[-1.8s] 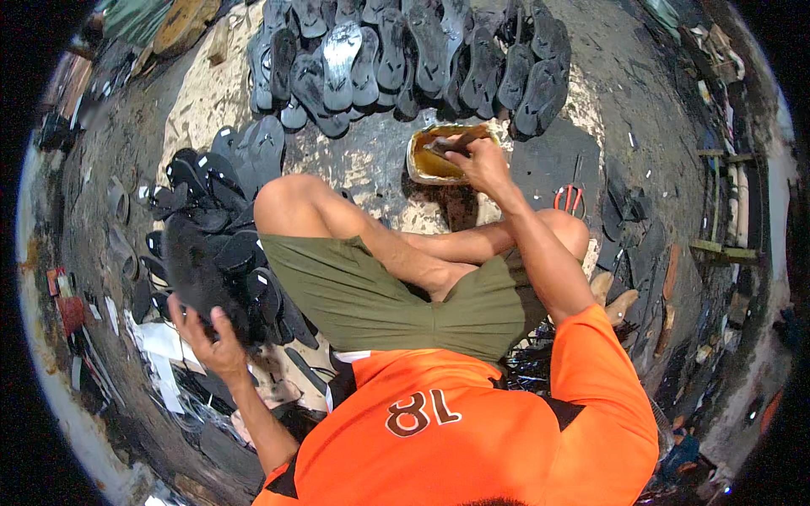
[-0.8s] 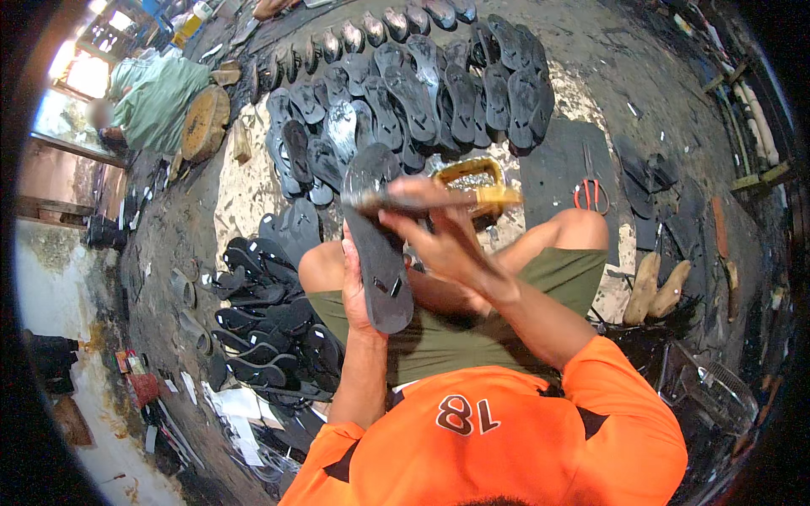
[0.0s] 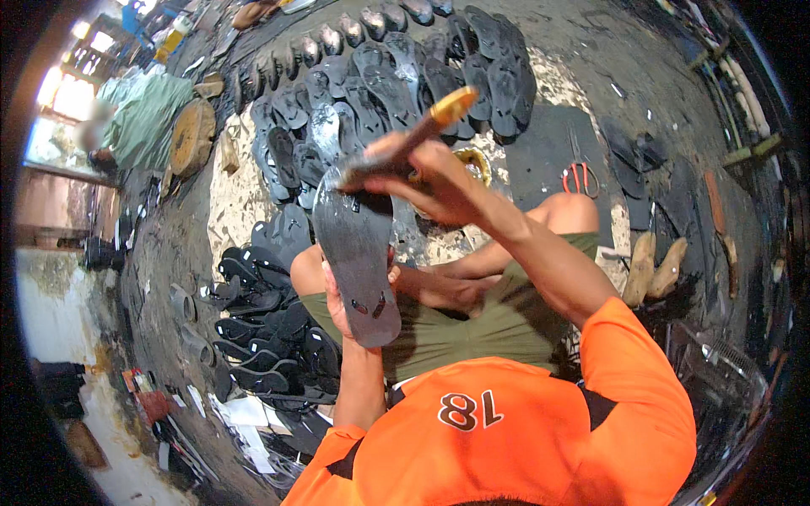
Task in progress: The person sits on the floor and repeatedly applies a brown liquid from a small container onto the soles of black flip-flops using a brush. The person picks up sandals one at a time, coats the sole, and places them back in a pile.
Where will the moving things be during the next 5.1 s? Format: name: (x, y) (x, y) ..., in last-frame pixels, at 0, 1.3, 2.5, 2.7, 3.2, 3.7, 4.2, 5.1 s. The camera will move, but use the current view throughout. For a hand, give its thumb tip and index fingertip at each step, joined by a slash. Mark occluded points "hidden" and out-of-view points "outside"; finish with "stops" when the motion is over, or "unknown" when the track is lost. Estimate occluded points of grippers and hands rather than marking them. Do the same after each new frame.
wooden brush with yellow-tipped handle: (405, 145) (436, 264) (553, 171) (547, 158) (493, 156) (474, 155) (452, 168) (451, 181)
black flip-flop: (357, 253) (355, 209) hidden hidden hidden hidden hidden hidden
black flip-flop: hidden hidden hidden (227, 299) (194, 307) (250, 331) (293, 284) (399, 226)
left hand: (319, 270)/(348, 237) (319, 210)/(349, 184) (268, 226)/(292, 237) (265, 269)/(259, 279) (197, 347)/(199, 345) (267, 341)/(233, 334) (331, 324)/(301, 307) (363, 236)/(373, 203)
right hand: (378, 190)/(373, 162) (408, 297)/(401, 273) (527, 173)/(532, 162) (517, 162)/(524, 154) (480, 168)/(485, 154) (455, 168)/(457, 155) (450, 177)/(452, 164) (419, 208)/(422, 179)

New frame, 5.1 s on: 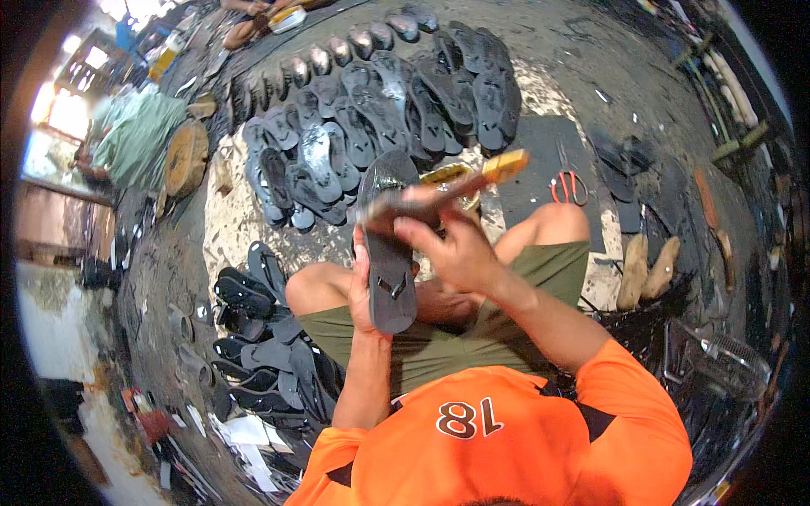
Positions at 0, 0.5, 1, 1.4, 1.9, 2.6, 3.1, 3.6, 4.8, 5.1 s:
wooden brush with yellow-tipped handle: (437, 196) (470, 130) (437, 272) (437, 234) (592, 178) (469, 166) (494, 155) (387, 172) (405, 278) (386, 178)
black flip-flop: (389, 243) (378, 254) (342, 221) (385, 209) (333, 137) stops
black flip-flop: hidden hidden (266, 274) (266, 274) (266, 274) (239, 284) (282, 298) (348, 248) (301, 233) (360, 226)
left hand: (354, 254)/(363, 221) (335, 279)/(337, 240) (313, 233)/(313, 201) (353, 209)/(369, 182) (320, 159)/(330, 161) (237, 290)/(240, 286) (292, 310)/(279, 296) (318, 264)/(323, 230) (276, 248)/(279, 219) (324, 234)/(338, 205)
right hand: (406, 225)/(408, 196) (430, 156)/(429, 137) (404, 309)/(397, 278) (413, 260)/(407, 238) (570, 187)/(569, 170) (461, 183)/(464, 171) (487, 175)/(488, 160) (355, 213)/(360, 184) (372, 314)/(362, 291) (357, 230)/(353, 205)

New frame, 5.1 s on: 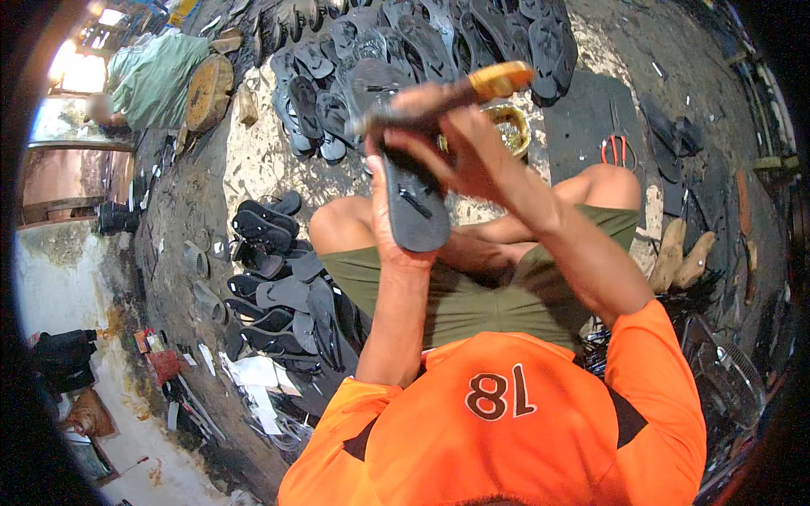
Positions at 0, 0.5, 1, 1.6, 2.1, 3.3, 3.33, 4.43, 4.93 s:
wooden brush with yellow-tipped handle: (439, 102) (609, 142) (628, 134) (594, 99) (484, 124) (508, 53) (511, 64) (461, 133) (551, 145)
black flip-flop: (399, 158) (362, 93) (335, 44) stops
black flip-flop: hidden hidden hidden (267, 260) (298, 262) (417, 191) (414, 192) (411, 143) (296, 104)
left hand: (358, 162)/(376, 131) (325, 95)/(339, 83) (270, 156)/(260, 163) (244, 259)/(238, 260) (306, 310)/(284, 295) (383, 203)/(393, 166) (382, 207)/(394, 168) (373, 144)/(413, 124) (295, 119)/(318, 117)
right hand: (400, 158)/(398, 129) (566, 142)/(574, 121) (608, 133)/(606, 140) (561, 96)/(558, 85) (486, 130)/(486, 118) (446, 97)/(458, 72) (455, 90)/(466, 69) (423, 173)/(423, 147) (503, 169)/(508, 138)

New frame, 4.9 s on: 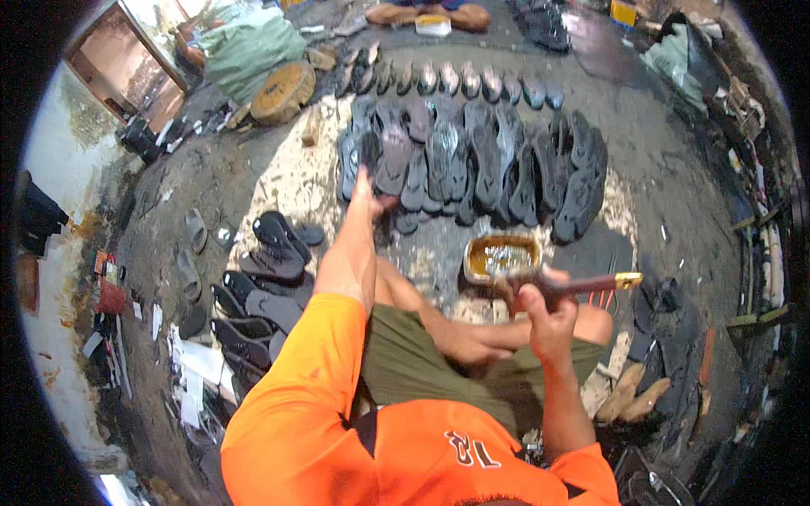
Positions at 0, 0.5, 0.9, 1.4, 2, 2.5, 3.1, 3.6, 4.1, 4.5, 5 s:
wooden brush with yellow-tipped handle: (563, 287) (606, 290) (566, 252) (553, 261) (509, 287) (567, 239) (504, 315) (517, 291) (619, 292) (601, 259) (585, 234)
black flip-flop: (370, 154) (382, 171) stops
black flip-flop: hidden hidden (233, 226) (345, 283) (449, 275) (445, 284) (446, 238) (448, 241) (510, 163) stops
left hand: (363, 167)/(380, 176) (299, 216)/(276, 215) (229, 235)/(232, 233) (353, 315)/(342, 277) (428, 272)/(446, 253) (416, 280)/(424, 249) (422, 231)/(441, 210) (432, 226)/(451, 225) (471, 182)/(469, 186) (282, 290)/(272, 291) (241, 302)/(246, 284)
right hand: (524, 293)/(535, 271) (586, 286)/(591, 278) (537, 257)/(538, 254) (545, 273)/(552, 266) (474, 295)/(487, 277) (539, 241)/(542, 233) (467, 322)/(477, 303) (489, 310)/(488, 292) (600, 286)/(605, 276) (590, 256)/(589, 267) (557, 236)/(558, 229)

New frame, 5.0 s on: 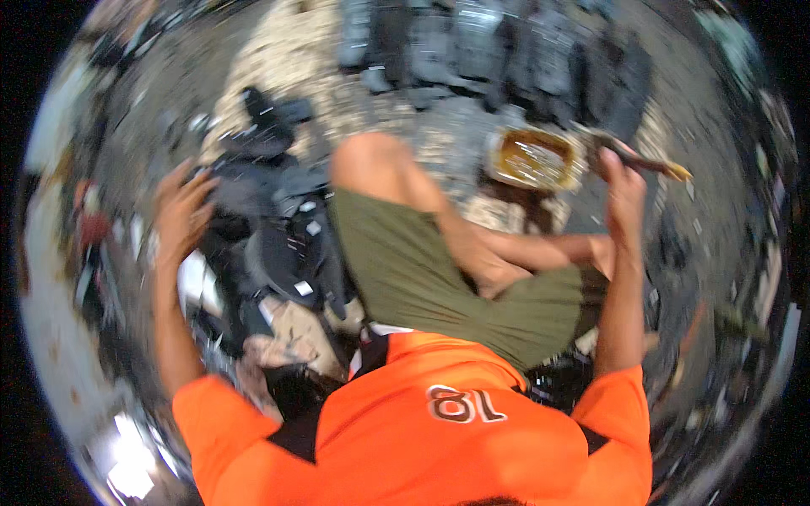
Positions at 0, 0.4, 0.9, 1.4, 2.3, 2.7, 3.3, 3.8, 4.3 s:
wooden brush with yellow-tipped handle: (635, 161) (556, 147) (569, 147) (569, 149) (548, 173) (608, 157) (514, 228) (555, 140) (646, 257)
black flip-flop: (221, 202) (237, 205) (201, 224) (333, 189) (455, 158) (470, 187) (445, 132) (488, 148) (472, 86)
left hand: (209, 206)/(213, 182) (210, 223)/(215, 228) (193, 240)/(184, 239) (353, 234)/(300, 205) (420, 149)/(440, 111) (437, 177)/(456, 141) (413, 133)/(431, 99) (459, 129)/(496, 113) (451, 63)/(475, 65)
right hand: (605, 152)/(604, 142) (542, 157)/(546, 147) (549, 154)/(555, 145) (552, 154)/(559, 147) (495, 170)/(522, 145) (587, 140)/(590, 123) (464, 247)/(469, 214) (506, 156)/(525, 131) (622, 245)/(625, 233)

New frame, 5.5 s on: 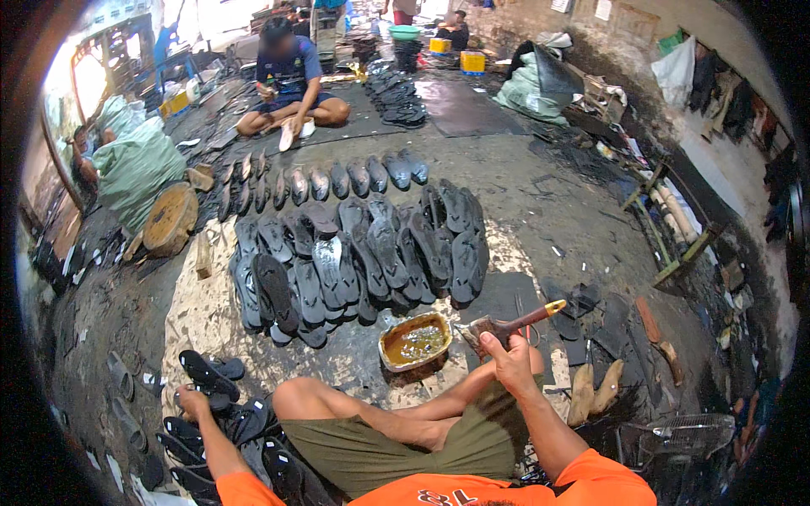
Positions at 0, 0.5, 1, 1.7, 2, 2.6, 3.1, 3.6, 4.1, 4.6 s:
wooden brush with yellow-tipped handle: (510, 326) (430, 322) (472, 325) (426, 290) (458, 305) (430, 406) (418, 344) (531, 344) (592, 364) (557, 340)
black flip-flop: (213, 407) (280, 406) (275, 407) (411, 395) (419, 390) (374, 354) (407, 352) (386, 339) (388, 214) (364, 205)
left hand: (189, 392)/(186, 388) (285, 434)/(270, 405) (268, 405)/(256, 384) (363, 396)/(367, 370) (369, 388)/(381, 370) (325, 357)/(337, 331) (358, 357)/(377, 335) (345, 332)/(360, 329) (358, 212)/(373, 208) (209, 312)/(189, 307)
right hand: (486, 336)/(484, 334) (424, 335)/(427, 326) (476, 328)/(482, 319) (400, 314)/(401, 307) (434, 322)/(436, 308) (402, 427)/(399, 408) (397, 373)/(398, 349) (495, 360)/(504, 337) (570, 366)/(576, 352) (533, 347)/(537, 334)

